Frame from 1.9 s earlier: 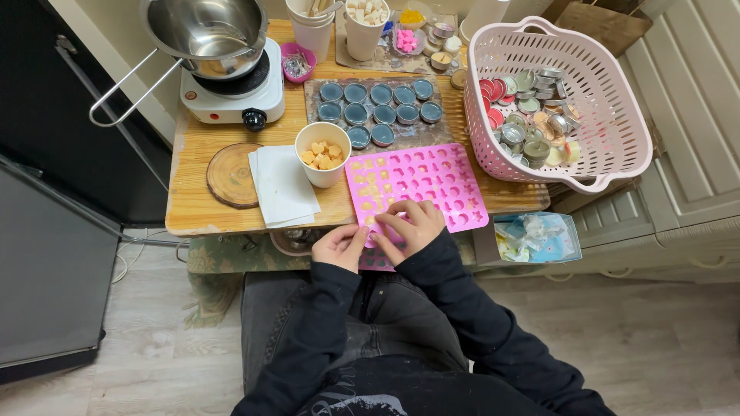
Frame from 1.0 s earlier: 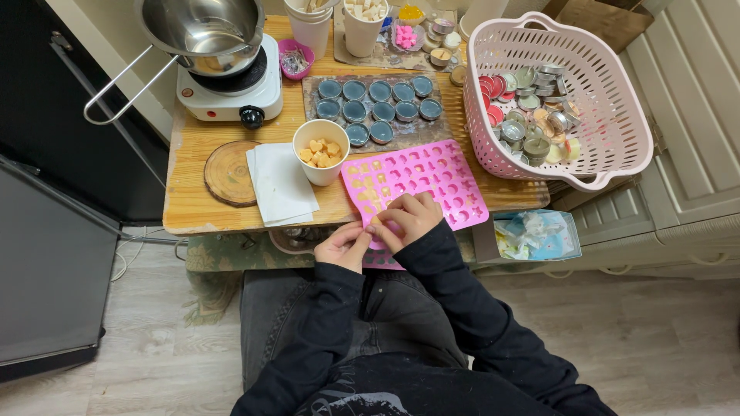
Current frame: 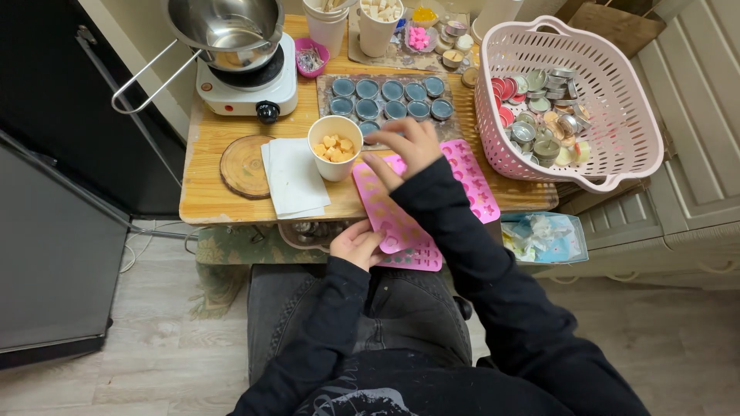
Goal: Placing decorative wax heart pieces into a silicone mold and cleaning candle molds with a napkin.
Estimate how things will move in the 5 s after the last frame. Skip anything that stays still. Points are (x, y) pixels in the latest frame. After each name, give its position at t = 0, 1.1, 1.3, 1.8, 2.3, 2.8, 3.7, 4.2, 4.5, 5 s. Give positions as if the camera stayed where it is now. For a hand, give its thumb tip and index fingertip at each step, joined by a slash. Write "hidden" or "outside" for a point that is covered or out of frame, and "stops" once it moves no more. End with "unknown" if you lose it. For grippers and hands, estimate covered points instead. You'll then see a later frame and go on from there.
small orange wax piece: hidden hidden hidden hidden hidden hidden (382, 208) (383, 207) (382, 193) (346, 142)
left hand: (381, 232)/(380, 220) (379, 226)/(382, 218) (379, 226)/(382, 217) (380, 232)/(383, 220) (380, 227)/(384, 223) (389, 231)/(385, 215) (379, 220)/(384, 220) (379, 221)/(383, 214) (376, 217)/(382, 214) (383, 225)/(385, 210)
right hand: (366, 160)/(371, 141) (384, 222)/(389, 206) (383, 223)/(390, 207) (386, 212)/(393, 207) (342, 152)/(348, 136) (396, 203)/(393, 182) (388, 219)/(385, 201) (383, 214)/(386, 202) (386, 200)/(387, 191) (349, 148)/(354, 134)

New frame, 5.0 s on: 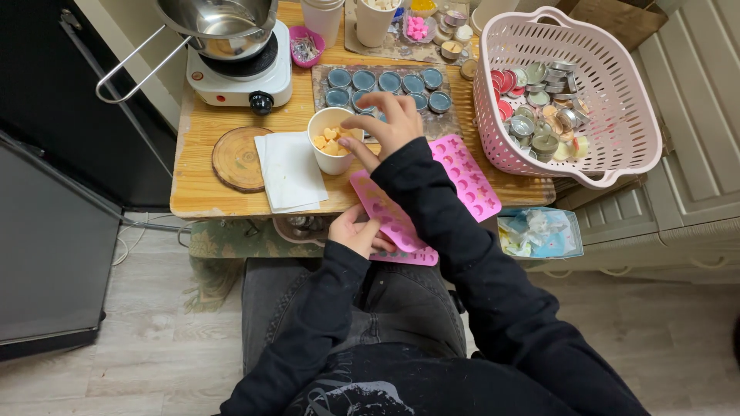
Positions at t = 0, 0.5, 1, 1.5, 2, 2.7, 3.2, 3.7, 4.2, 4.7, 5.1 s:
small orange wax piece: hidden (377, 200) (377, 200) (377, 200) hidden hidden hidden (379, 199) (380, 200) (378, 191) (368, 142)
left hand: (378, 220)/(380, 205) (371, 205)/(375, 202) (369, 210)/(373, 215) (371, 207)/(375, 203) (372, 209)/(379, 202) (371, 210)/(381, 209) (372, 212)/(381, 213) (371, 212)/(376, 211) (376, 209)/(377, 204) (374, 207)/(377, 205) (372, 206)/(372, 210)
right hand: (344, 142)/(349, 127) (385, 208)/(381, 189) (380, 216)/(379, 195) (380, 211)/(379, 194) (377, 205)/(383, 193) (379, 201)/(384, 197) (377, 206)/(386, 200) (383, 199)/(388, 192) (389, 206)/(384, 196) (379, 201)/(383, 190) (367, 150)/(375, 140)

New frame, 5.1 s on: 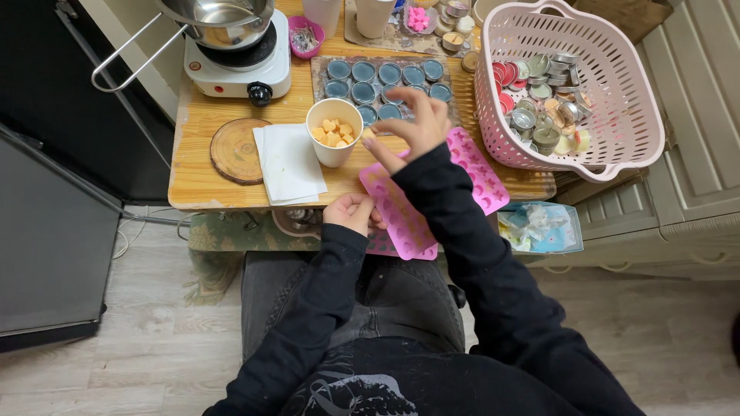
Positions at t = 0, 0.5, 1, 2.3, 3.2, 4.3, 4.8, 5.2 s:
left hand: (371, 199)/(372, 204) (359, 197)/(359, 199) (356, 205)/(360, 206) (371, 209)/(365, 218) (436, 225)/(440, 204) (371, 149)/(361, 125) (427, 219)/(427, 199) (424, 225)/(422, 205)
right hand: (367, 142)/(376, 132) (385, 158)/(383, 134) (373, 195)/(367, 176) (445, 222)/(433, 229) (446, 218)/(437, 228) (428, 218)/(422, 212) stops

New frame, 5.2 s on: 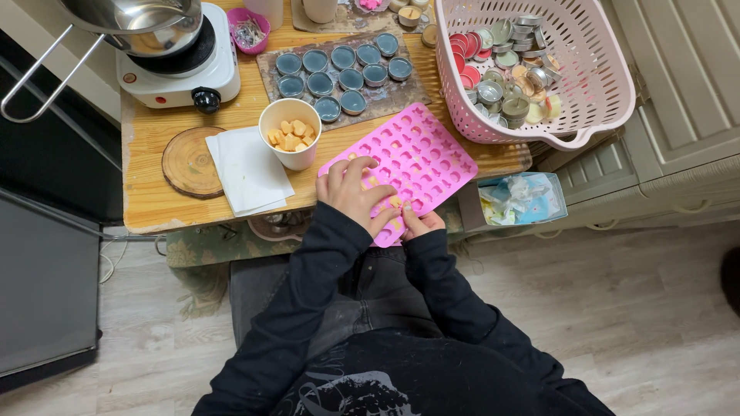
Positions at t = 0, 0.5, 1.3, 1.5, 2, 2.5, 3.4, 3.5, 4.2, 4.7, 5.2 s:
small orange wax piece: (394, 202) (384, 182) hidden hidden hidden hidden hidden hidden hidden hidden hidden
left hand: (395, 216)/(390, 196) (386, 189)/(382, 184) (380, 207)/(372, 184) (390, 223)/(387, 206) (388, 223)/(385, 208) (386, 219)/(380, 208) (387, 215)/(379, 207) (385, 213)/(378, 206) (365, 175)/(359, 169) (321, 153)/(318, 138) (383, 214)/(384, 193)
right hand: (409, 206)/(402, 197) (411, 203)/(399, 196) (402, 215)/(395, 222) (402, 213)/(395, 220) (399, 214)/(391, 218) (401, 213)/(395, 220) (397, 214)/(402, 203) (397, 214)/(403, 205) (397, 215)/(403, 200) (384, 206)/(380, 204) (396, 204)/(391, 204)

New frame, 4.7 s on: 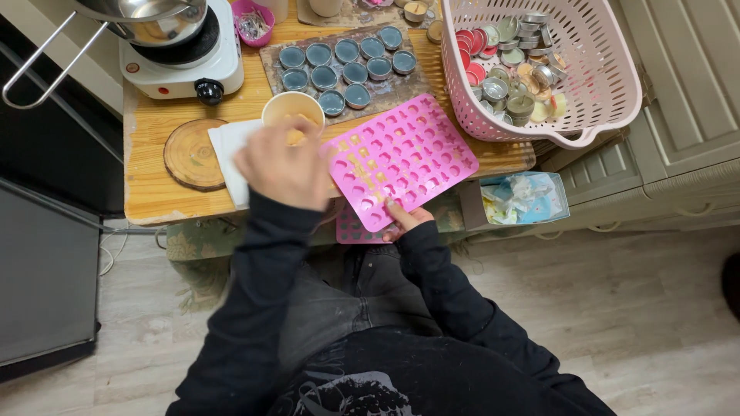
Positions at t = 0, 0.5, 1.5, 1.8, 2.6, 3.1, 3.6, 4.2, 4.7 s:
pink silicone mold: (399, 162) (403, 164) (405, 166) (407, 170) stops
left hand: (327, 149)/(324, 134) (388, 212)/(389, 190) (291, 125)/(285, 112) (318, 136)/(294, 114) (399, 204)/(401, 187) (401, 208)/(401, 192) (402, 206)/(400, 192) (295, 123)/(279, 97) (389, 213)/(392, 199)
right hand: (388, 203)/(384, 201) (400, 202)/(395, 202) (401, 194)/(407, 178) (405, 201)/(412, 182) (407, 206)/(415, 180) (404, 208)/(414, 176) (407, 208)/(412, 181) (396, 216)/(401, 179) (397, 214)/(405, 178)

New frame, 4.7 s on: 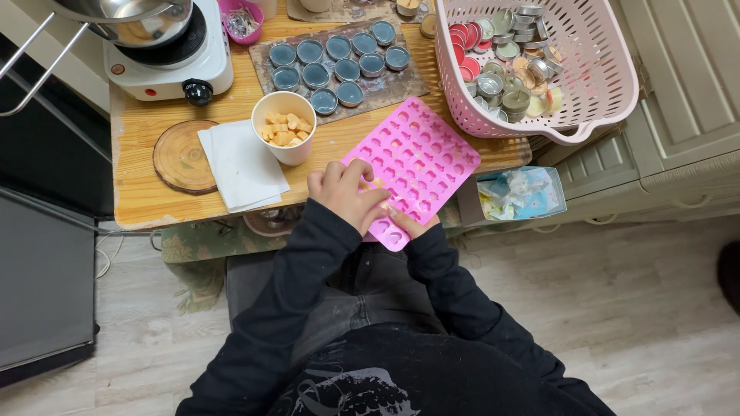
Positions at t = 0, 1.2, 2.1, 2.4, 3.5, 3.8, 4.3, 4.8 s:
left hand: (384, 211)/(386, 197) (290, 123)/(284, 110) (374, 205)/(374, 192) (374, 207)/(374, 192) (309, 128)/(298, 117) (301, 129)/(290, 119) (383, 199)/(385, 184) (388, 204)/(390, 183)
right hand: (392, 212)/(400, 175) (400, 211)/(383, 200) (402, 210)/(382, 197) (402, 209)/(381, 200) (405, 209)/(386, 199) (410, 204)/(392, 194) (411, 202)/(396, 189) (416, 200)/(391, 198)

